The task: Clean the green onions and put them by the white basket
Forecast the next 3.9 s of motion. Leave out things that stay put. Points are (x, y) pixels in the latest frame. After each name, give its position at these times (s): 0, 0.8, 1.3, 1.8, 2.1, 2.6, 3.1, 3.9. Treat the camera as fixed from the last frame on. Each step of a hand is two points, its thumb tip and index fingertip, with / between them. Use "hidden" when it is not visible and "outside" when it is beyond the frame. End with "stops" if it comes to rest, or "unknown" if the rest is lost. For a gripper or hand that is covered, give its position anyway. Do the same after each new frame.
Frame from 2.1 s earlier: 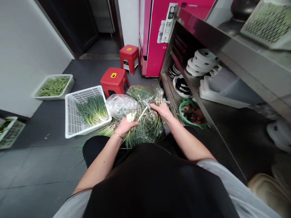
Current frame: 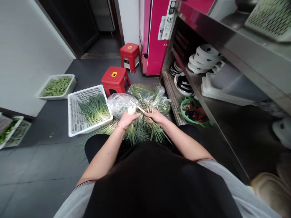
bunch of peeled green onions: (131, 119) (119, 120) (127, 120) (123, 120) (124, 121) (127, 121) (132, 125) (123, 123)
small bunch of unpeeled green onions: (153, 121) (180, 114) (150, 121) (142, 123) (143, 117) (141, 122) (153, 109) (151, 116)
left hand: (142, 114)/(137, 113) (127, 111)/(122, 112) (134, 109)/(131, 109) (130, 110)/(127, 109) (130, 112)/(127, 111) (134, 113)/(131, 113) (141, 122)/(141, 120) (130, 112)/(128, 113)
right hand: (143, 113)/(143, 114) (170, 108)/(169, 108) (139, 116)/(138, 117) (134, 123)/(137, 123) (137, 114)/(140, 116) (131, 119)/(135, 122) (147, 103)/(147, 105) (150, 101)/(146, 99)

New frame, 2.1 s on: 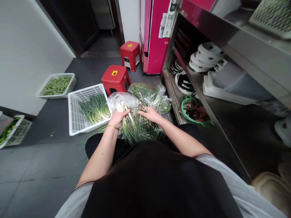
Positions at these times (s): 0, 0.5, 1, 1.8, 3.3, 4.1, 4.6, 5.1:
bunch of peeled green onions: (125, 121) (128, 120) (133, 124) (124, 122) (131, 123) (116, 124) (122, 123) (123, 121)
small bunch of unpeeled green onions: (145, 116) (142, 121) (155, 108) (152, 115) (147, 119) (164, 115) (162, 112) (154, 113)
left hand: (131, 111)/(128, 111) (135, 112)/(132, 112) (142, 121)/(142, 119) (131, 111)/(129, 112) (141, 118)/(138, 116) (120, 115)/(119, 115) (130, 114)/(125, 114) (125, 110)/(124, 110)
right hand: (138, 113)/(141, 115) (132, 118)/(136, 121) (148, 102)/(148, 105) (151, 100)/(147, 98) (139, 119)/(142, 118) (159, 119)/(162, 117) (156, 115)/(158, 114) unknown

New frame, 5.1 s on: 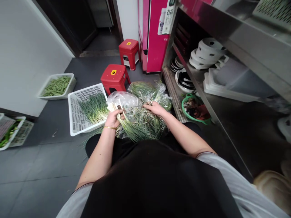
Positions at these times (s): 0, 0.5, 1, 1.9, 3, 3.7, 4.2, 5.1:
bunch of peeled green onions: (122, 121) (132, 122) (125, 123) (129, 124) (127, 127) (130, 123) (133, 123) (125, 124)
small bunch of unpeeled green onions: (153, 113) (144, 114) (157, 114) (145, 120) (168, 112) (145, 113) (146, 116) (152, 111)
left hand: (124, 111)/(123, 111) (141, 117)/(138, 112) (130, 113)/(127, 110) (137, 119)/(134, 115) (134, 126)/(132, 121) (138, 120)/(137, 116) (141, 121)/(138, 116) (131, 116)/(132, 117)

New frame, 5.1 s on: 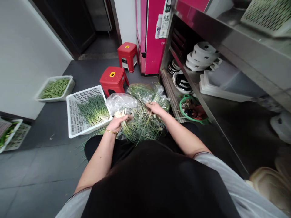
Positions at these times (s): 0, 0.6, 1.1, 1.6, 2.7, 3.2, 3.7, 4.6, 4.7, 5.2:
bunch of peeled green onions: (124, 124) (135, 123) (127, 121) (129, 123) (127, 126) (127, 125) (128, 124) (133, 121) (134, 122) (127, 122)
small bunch of unpeeled green onions: (150, 111) (145, 116) (139, 120) hidden (160, 112) (148, 108) (144, 114) (143, 113) (143, 113) (141, 122)
left hand: (130, 116)/(131, 117) (143, 119)/(140, 116) (135, 114)/(134, 113) (138, 119)/(135, 117) (134, 123)/(132, 122) (133, 123)/(131, 121) unknown
right hand: (143, 104)/(144, 108) (134, 107)/(135, 112) (135, 119)/(138, 120) unknown

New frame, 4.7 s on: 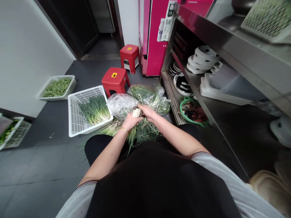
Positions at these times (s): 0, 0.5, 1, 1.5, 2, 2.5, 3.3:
bunch of peeled green onions: (135, 122) (128, 122) (131, 125) (129, 126) (128, 123) (125, 122) (129, 126)
small bunch of unpeeled green onions: (144, 114) (142, 122) hidden hidden hidden hidden hidden
left hand: (144, 118)/(140, 116) (135, 113)/(134, 113) (138, 120)/(135, 118) (135, 121)/(134, 119) (132, 117)/(133, 114) (125, 112)/(125, 111) (135, 122)/(135, 119)
right hand: (136, 102)/(133, 109) (136, 118)/(138, 122) (148, 100)/(147, 100) (156, 99)/(159, 96) (131, 107)/(129, 106) (132, 122)/(132, 123) (153, 91)/(154, 96)

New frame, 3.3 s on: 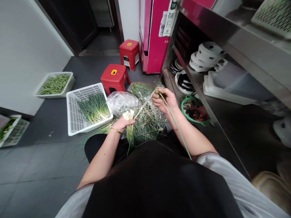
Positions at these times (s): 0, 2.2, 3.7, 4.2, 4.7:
large bunch of unpeeled green onions: (102, 129) (102, 129) hidden (110, 134) (112, 135)
right hand: (156, 89)/(157, 95) (142, 131)/(144, 134) (144, 137)/(146, 138) stops

